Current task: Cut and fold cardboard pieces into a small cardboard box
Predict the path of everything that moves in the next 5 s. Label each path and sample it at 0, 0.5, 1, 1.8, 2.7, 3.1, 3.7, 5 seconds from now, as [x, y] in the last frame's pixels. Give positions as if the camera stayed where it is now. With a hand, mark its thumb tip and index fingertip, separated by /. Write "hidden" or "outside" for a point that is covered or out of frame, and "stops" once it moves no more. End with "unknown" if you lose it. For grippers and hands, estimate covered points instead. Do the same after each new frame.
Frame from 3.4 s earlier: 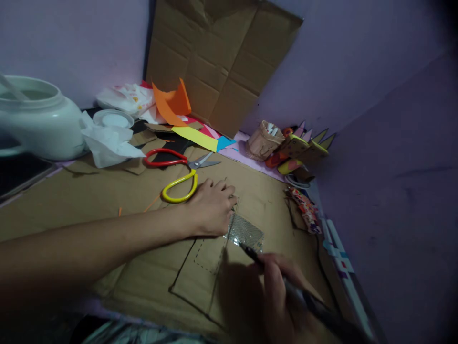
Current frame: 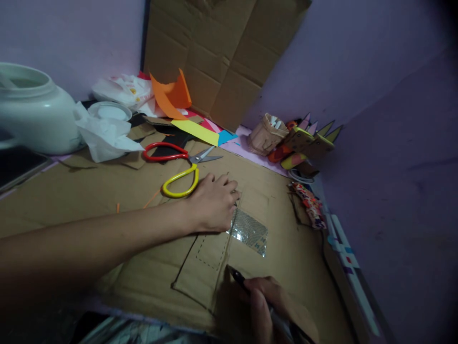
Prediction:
black pen: [272, 312] hidden hidden [287, 180] [280, 106] hidden hidden hidden
cardboard piece marked J01: [229, 241] [229, 242] [228, 240] [229, 222] hidden hidden [236, 237] [278, 194]
left hand: [236, 208]/[239, 198] [235, 208]/[238, 199] [235, 202]/[242, 193] [221, 193]/[217, 187] unknown

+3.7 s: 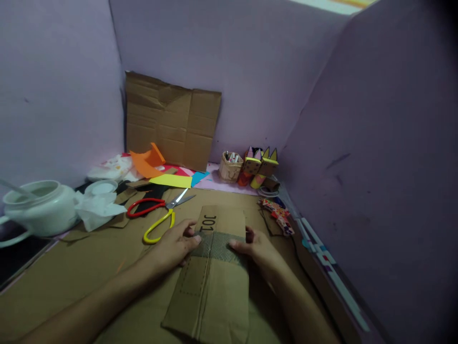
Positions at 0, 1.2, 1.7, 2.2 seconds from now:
red and yellow scissors: [167, 208] [166, 208] [153, 195] [177, 223]
cardboard piece marked J01: [211, 266] [233, 218] [239, 215] [226, 224]
left hand: [199, 236]/[197, 224] [155, 224]/[161, 219] [163, 207]/[159, 185] [194, 235]/[192, 218]
right hand: [227, 244]/[229, 229] [249, 224]/[247, 208] [257, 220]/[256, 209] [246, 226]/[242, 212]

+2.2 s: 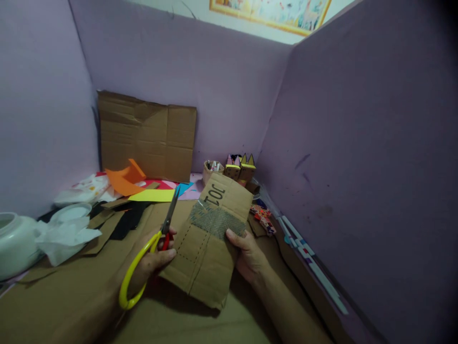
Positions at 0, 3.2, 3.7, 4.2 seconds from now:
red and yellow scissors: [159, 241] [187, 263] stops
cardboard piece marked J01: [209, 234] [232, 189] [229, 189] [221, 196]
left hand: [176, 250]/[174, 233] [186, 270]/[207, 251] unknown
right hand: [227, 233]/[224, 219] [241, 207]/[244, 191] [237, 210]/[240, 192] [230, 217]/[236, 196]

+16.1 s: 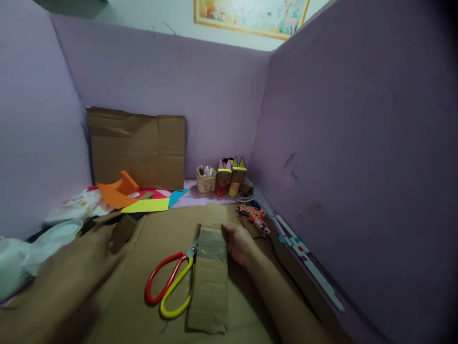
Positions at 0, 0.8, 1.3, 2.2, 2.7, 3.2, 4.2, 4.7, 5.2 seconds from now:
cardboard piece marked J01: [123, 232] [203, 273] [205, 272] [205, 272] [204, 280] [210, 268] [151, 188] [214, 273] [205, 288]
plain taped cardboard strip: [210, 277] hidden hidden hidden hidden hidden [217, 303] [234, 305] hidden
left hand: [119, 244]/[118, 243] [204, 223]/[196, 230] [202, 221]/[202, 223] [198, 221]/[202, 222] [200, 218]/[206, 219] [210, 236]/[216, 242] [162, 215]/[161, 221] [199, 260]/[215, 253] [191, 227]/[190, 219]
right hand: [220, 226]/[220, 224] [210, 229]/[205, 224] [206, 235]/[205, 224] [201, 242]/[200, 229] [206, 237]/[203, 234] [221, 223]/[219, 221] [212, 225]/[211, 236] [218, 221]/[211, 227] [199, 246]/[193, 240]

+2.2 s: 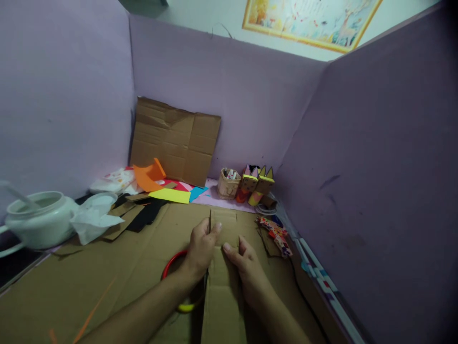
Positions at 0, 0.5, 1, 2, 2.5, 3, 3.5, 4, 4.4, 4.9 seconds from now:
cardboard piece marked J01: [223, 277] [221, 285] [227, 273] [187, 181] [231, 280] [223, 294] [223, 300] [225, 277] [221, 276] [203, 277]
plain taped cardboard strip: hidden hidden hidden [230, 312] [248, 321] hidden hidden hidden hidden hidden
left hand: [222, 222]/[224, 224] [226, 221]/[228, 223] [233, 241]/[236, 248] [192, 208]/[191, 214] [218, 262]/[236, 260] [216, 227]/[213, 219] [228, 242]/[228, 239] [227, 243]/[225, 247] [223, 239]/[221, 243] [189, 210]/[188, 213]
right hand: [224, 245]/[222, 231] [228, 241]/[224, 237] [244, 230]/[241, 228] [234, 230]/[230, 240] [240, 227]/[231, 232] [222, 249]/[214, 240] [237, 236]/[227, 247] [240, 244]/[237, 264] [226, 246]/[224, 236] [217, 255]/[207, 240]

